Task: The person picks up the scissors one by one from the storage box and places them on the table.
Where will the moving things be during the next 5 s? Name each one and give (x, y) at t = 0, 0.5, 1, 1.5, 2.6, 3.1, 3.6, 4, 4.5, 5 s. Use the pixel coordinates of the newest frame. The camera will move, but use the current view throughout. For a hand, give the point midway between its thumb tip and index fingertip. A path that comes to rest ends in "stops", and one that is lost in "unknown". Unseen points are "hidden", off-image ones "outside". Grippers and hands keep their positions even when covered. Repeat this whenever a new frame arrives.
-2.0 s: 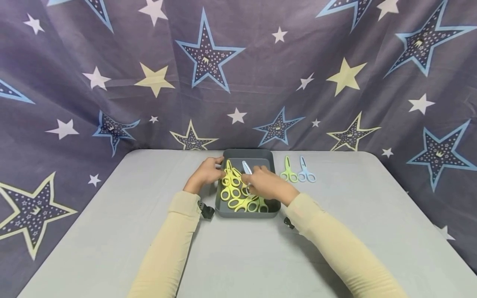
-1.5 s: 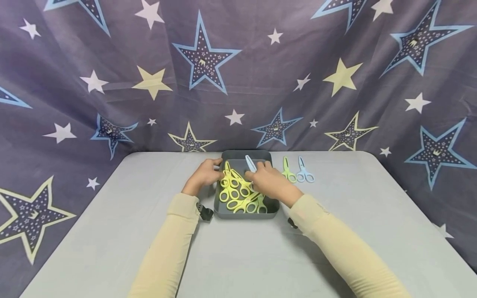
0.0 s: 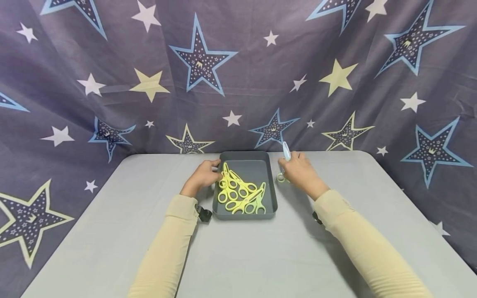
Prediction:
light blue scissors: (288, 155) (304, 156) (311, 157) (319, 157) (317, 171) stops
right hand: (278, 168) (293, 167) (298, 167) (307, 170) (307, 174) (307, 174) (305, 170) (296, 166) (271, 166) (253, 172)

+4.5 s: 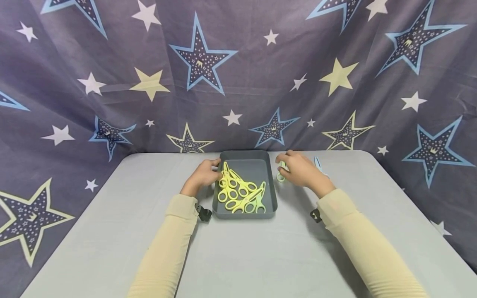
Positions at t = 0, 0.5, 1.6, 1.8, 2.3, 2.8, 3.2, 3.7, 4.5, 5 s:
right hand: (271, 165) (253, 171) (235, 186) (235, 188) stops

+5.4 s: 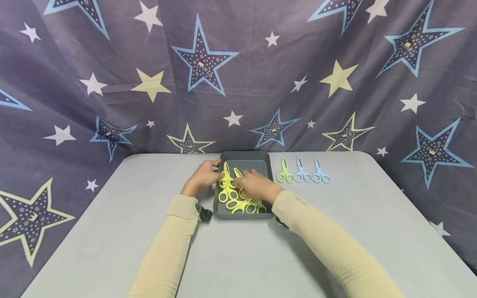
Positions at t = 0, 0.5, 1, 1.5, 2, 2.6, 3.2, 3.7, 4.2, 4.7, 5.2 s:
yellow scissors: (241, 180) (241, 180) (241, 180) (242, 178) (248, 171) (259, 163) (281, 156) (301, 155) (314, 158) (324, 161) (332, 162)
right hand: (234, 189) (232, 188) (232, 188) (233, 188) (239, 181) (251, 174) (270, 166) (288, 165) (302, 168) (313, 171) (320, 173)

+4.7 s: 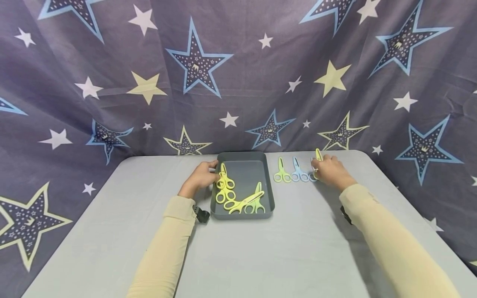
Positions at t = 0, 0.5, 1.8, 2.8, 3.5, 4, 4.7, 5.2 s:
yellow scissors: (320, 160) (327, 161) (330, 169) (329, 162) (333, 172) stops
right hand: (309, 170) (316, 172) (321, 175) (317, 171) (291, 171) (271, 173) (246, 187) (235, 203)

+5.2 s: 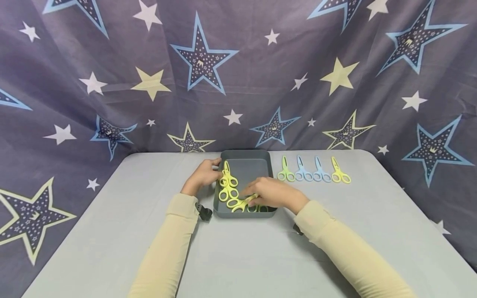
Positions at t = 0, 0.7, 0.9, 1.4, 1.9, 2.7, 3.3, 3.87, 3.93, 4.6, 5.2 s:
yellow scissors: (244, 203) (245, 202) (246, 201) (246, 197) (245, 195) (245, 191) (244, 185) (245, 180) stops
light green scissors: (258, 207) (258, 207) (258, 206) (258, 198) stops
right hand: (238, 201) (240, 203) (240, 202) (241, 194) (237, 198) (238, 196) (238, 189) (240, 182) (240, 182) (239, 182) (235, 184)

